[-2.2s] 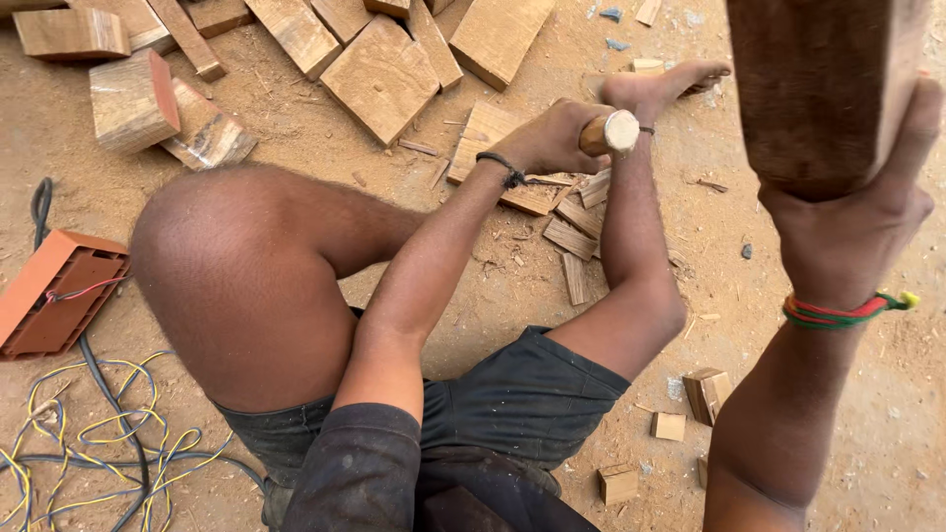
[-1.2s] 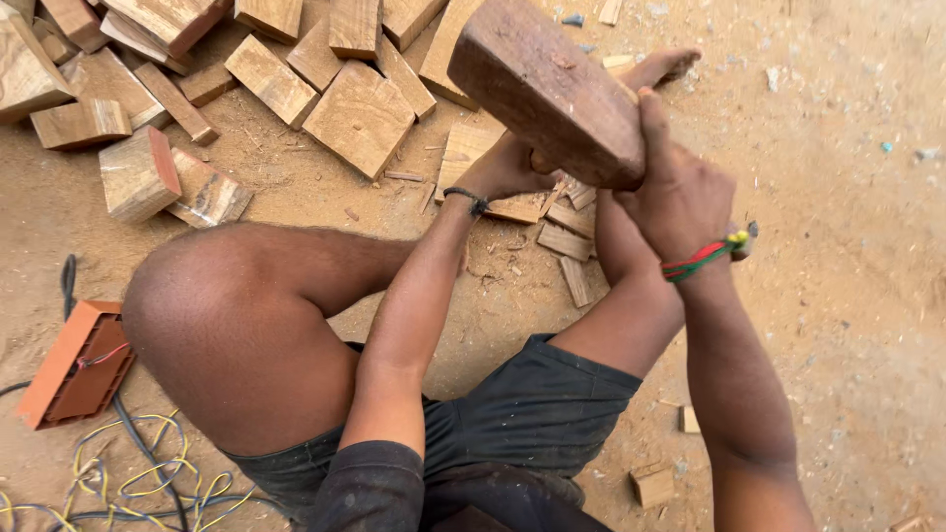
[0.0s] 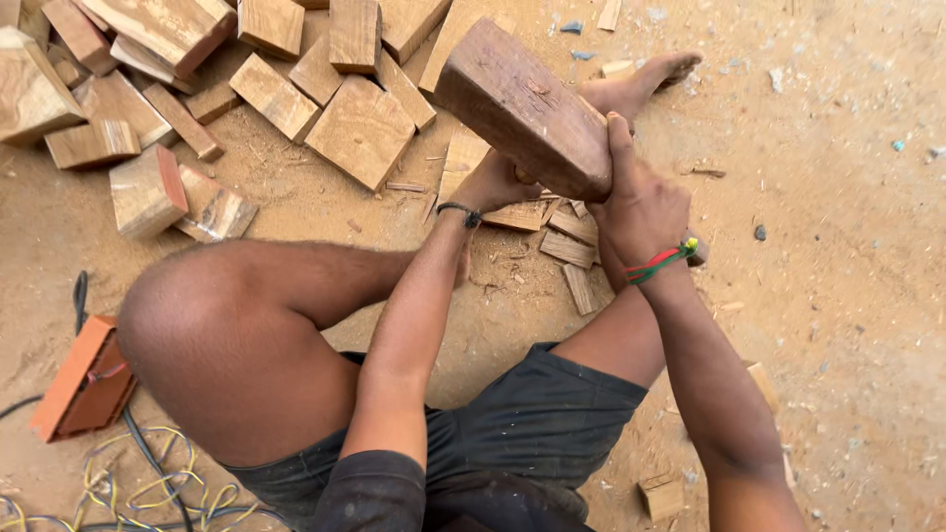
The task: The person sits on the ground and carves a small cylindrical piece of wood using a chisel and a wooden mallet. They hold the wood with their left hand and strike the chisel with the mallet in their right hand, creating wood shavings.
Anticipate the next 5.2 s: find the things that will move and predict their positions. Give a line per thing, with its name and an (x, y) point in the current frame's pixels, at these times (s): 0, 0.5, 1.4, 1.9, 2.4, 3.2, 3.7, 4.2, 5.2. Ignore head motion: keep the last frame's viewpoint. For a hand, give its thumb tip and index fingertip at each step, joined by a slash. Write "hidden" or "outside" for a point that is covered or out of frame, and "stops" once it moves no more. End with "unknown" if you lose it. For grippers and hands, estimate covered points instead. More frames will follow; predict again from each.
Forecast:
wooden mallet: (535, 118) (564, 113) (574, 169) (717, 322) (650, 381) hidden hidden hidden hidden
wooden-handled chisel: (523, 174) (534, 164) (493, 171) (516, 136) (584, 140) (463, 121) (387, 109) (391, 146) (369, 144)
pale split wood stick: hidden hidden hidden hidden hidden (510, 184) (510, 184) (510, 184) (537, 177)
left hand: (549, 185)/(545, 157) (551, 191)/(548, 160) (517, 185)/(508, 162) (546, 152)/(534, 120) (597, 168)/(599, 137) unknown
right hand: (597, 194)/(626, 107) (607, 196)/(659, 119) (601, 244)/(641, 177) (677, 361)/(715, 352) (633, 414)/(652, 416) (558, 224)/(563, 208) (557, 214)/(561, 211) (516, 212)/(522, 185) (560, 189)/(563, 177)

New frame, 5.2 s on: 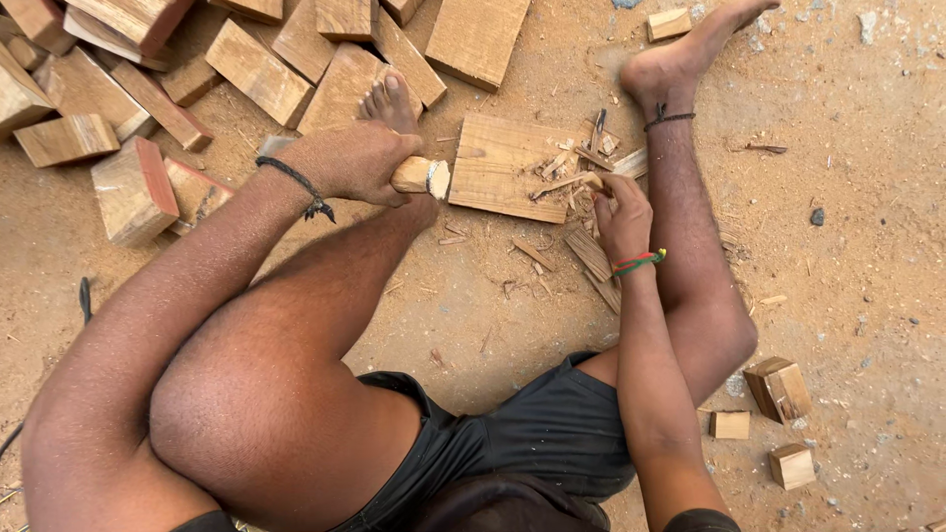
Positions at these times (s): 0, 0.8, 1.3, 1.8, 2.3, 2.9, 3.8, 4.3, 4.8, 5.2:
wooden-handled chisel: (372, 168) (372, 152) (372, 142) (370, 149) (364, 160) (349, 174) (340, 154) (350, 127) (368, 115) (356, 141)
pale split wood stick: (566, 183) (561, 237) (680, 312) hidden hidden hidden hidden hidden hidden hidden
dark-edged wood stick: (597, 130) (597, 130) (597, 130) (597, 130) (597, 130) (597, 122) (654, 116) (748, 252) hidden hidden
left hand: (411, 204)/(407, 170) (405, 192)/(405, 156) (395, 185)/(397, 147) (401, 194)/(402, 155) (399, 199)/(397, 159) (385, 210)/(387, 177) (384, 191)/(376, 159) (385, 168)/(380, 125) (389, 163)/(385, 118) (392, 182)/(395, 137)
right hand: (594, 192)/(598, 178) (565, 229)/(562, 224) (688, 326)/(698, 309) (882, 468)/(899, 471) (621, 197)/(631, 188) (599, 136)/(610, 139) (654, 127)/(652, 124) (740, 272)/(741, 267) (927, 484)/(918, 480) (610, 228)/(617, 213)

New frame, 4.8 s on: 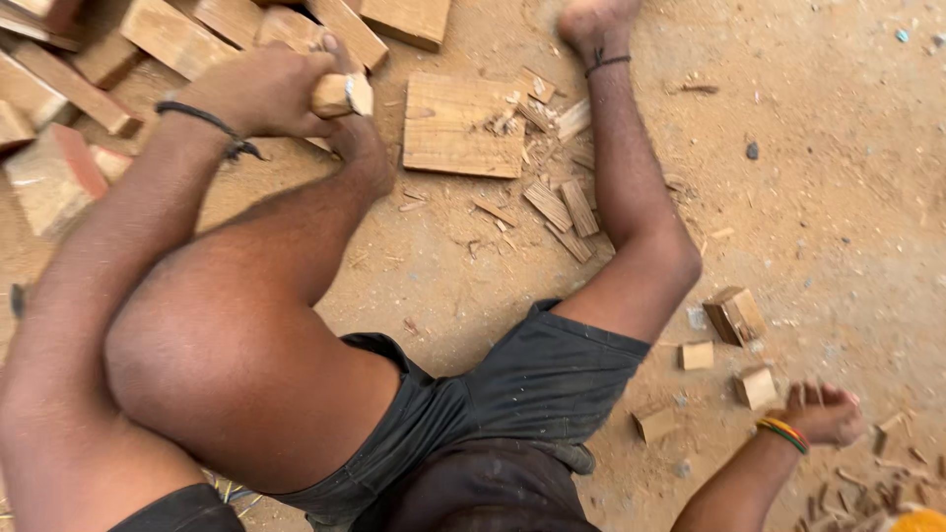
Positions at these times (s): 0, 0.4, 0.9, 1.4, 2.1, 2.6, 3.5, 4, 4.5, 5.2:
wooden-handled chisel: (303, 92) (294, 121) (298, 128) (294, 127) (296, 122) (300, 119) (298, 118) (303, 123) (271, 91) (306, 106)
thin brown wood stick: (494, 211) (494, 211) (491, 213) (506, 220) (507, 215) (510, 208) (508, 198) (555, 192) hidden hidden
small flat wood slab: (547, 205) (547, 205) (547, 205) (547, 205) (547, 205) (547, 205) (547, 205) (547, 205) (547, 205) (539, 187)
left hand: (333, 142)/(323, 94) (338, 162)/(336, 114) (341, 165)/(329, 126) (338, 162)/(332, 118) (337, 158)/(332, 107) (340, 156)/(331, 110) (336, 156)/(330, 105) (339, 162)/(338, 115) (317, 139)/(308, 94) (347, 148)/(337, 97)
right hand: (852, 390)/(844, 389) (562, 191)/(568, 176) (495, 223)/(509, 207) (511, 222)/(505, 218) (514, 215)/(506, 209) (512, 214)/(508, 211) (514, 208)/(501, 205) (561, 198)/(551, 197) outside/(933, 365) (543, 192)/(545, 179)

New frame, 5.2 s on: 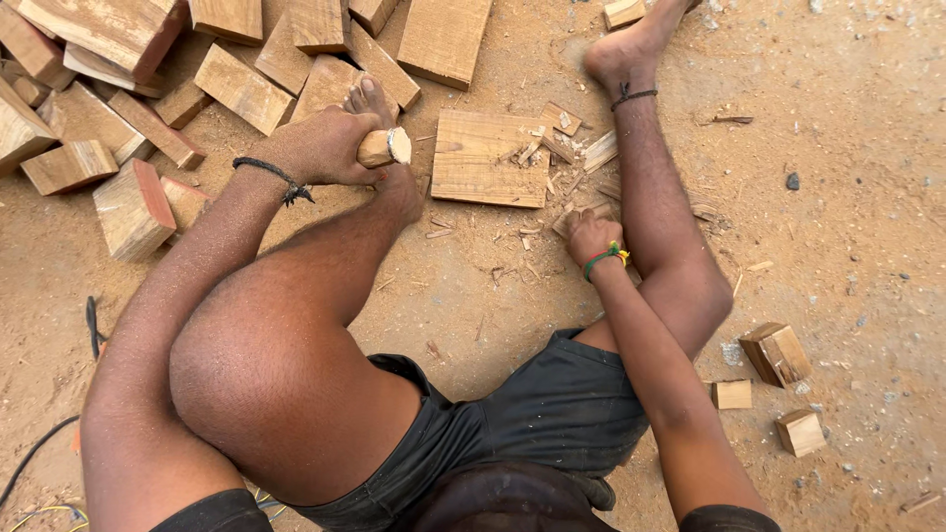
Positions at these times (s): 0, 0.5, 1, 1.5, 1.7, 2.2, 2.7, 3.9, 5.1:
wooden-handled chisel: (347, 149) (340, 163) (338, 167) (345, 166) (352, 153) (354, 142) (370, 135) (362, 188) outside
small flat wood slab: (571, 222) (480, 186) (585, 128) (584, 115) (530, 128) (559, 182) (561, 197) (516, 174) (521, 170)
left hand: (382, 186)/(376, 140) (377, 192)/(371, 160) (373, 197)/(375, 157) (373, 191)/(373, 153) (382, 184)/(377, 155) (386, 173)/(381, 134) (396, 168)/(392, 120) (390, 216)/(380, 183) (284, 5)/outside
right hand: (576, 226)/(579, 213) (486, 201)/(497, 200) (577, 141)/(591, 144) (585, 108)/(599, 135) (541, 131)/(551, 136) (559, 185)/(574, 181) (553, 193)/(556, 190) (519, 168)/(515, 149) (785, 314)/(784, 314)

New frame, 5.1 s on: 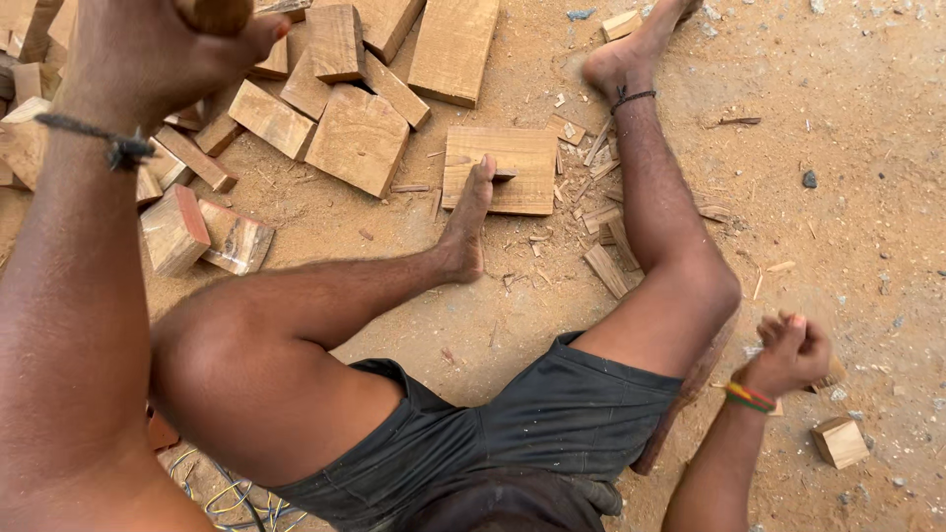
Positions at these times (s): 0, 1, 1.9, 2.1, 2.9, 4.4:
wooden mallet: (692, 387) hidden hidden hidden outside (718, 235)
wooden-handled chisel: (211, 30) (543, 118) (572, 126) (529, 89) (572, 119) (536, 136)
left hand: (273, 40)/(226, 10) (574, 137)/(568, 96) (605, 137)/(588, 99) (568, 106)/(553, 62) (588, 149)/(592, 111) (564, 159)/(558, 134)
right hand: (798, 319)/(796, 318) (663, 388)/(665, 381) (676, 380)/(662, 374) (680, 379)/(661, 371) (889, 321)/outside (693, 291)/(765, 245)

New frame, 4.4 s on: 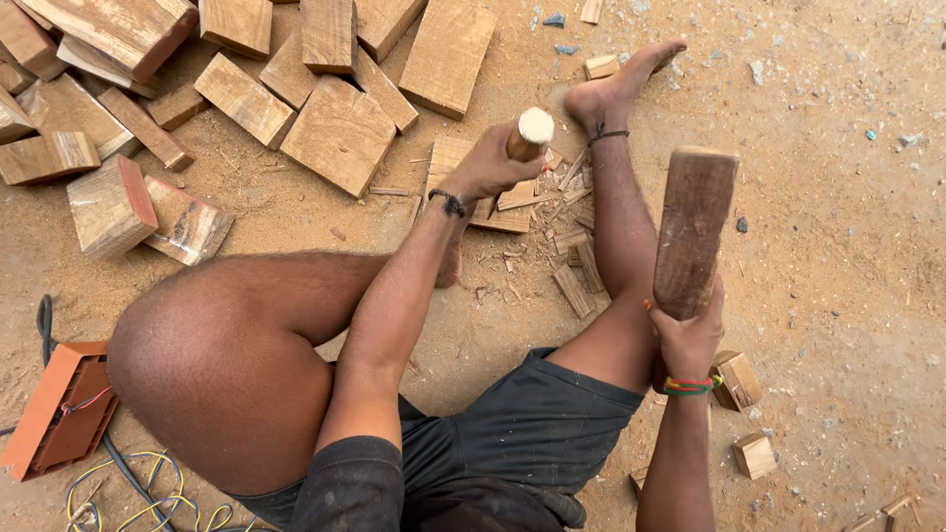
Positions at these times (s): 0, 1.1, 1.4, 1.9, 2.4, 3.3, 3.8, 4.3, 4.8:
wooden mallet: (690, 248) (671, 250) (666, 242) (716, 219) (649, 130) (652, 117) (577, 178) (688, 218) (671, 213)
wooden-handled chisel: (522, 143) (545, 149) (554, 164) (542, 132) (541, 149) (535, 150) (512, 167) (526, 141) (531, 143)
left hand: (546, 168)/(541, 145) (567, 171)/(570, 133) (571, 193)/(576, 159) (564, 163)/(562, 127) (562, 173)/(560, 126) (556, 177)/(560, 141) (530, 198)/(526, 181) (557, 161)/(548, 132) (561, 165)/(556, 128)
right hand: (649, 300)/(711, 263) (638, 304)/(702, 274) (639, 302)/(705, 272) (649, 279)/(706, 251) (651, 208)/(733, 149) (665, 207)/(750, 144) (601, 269)/(650, 204) (634, 279)/(671, 259) (621, 274)/(660, 251)

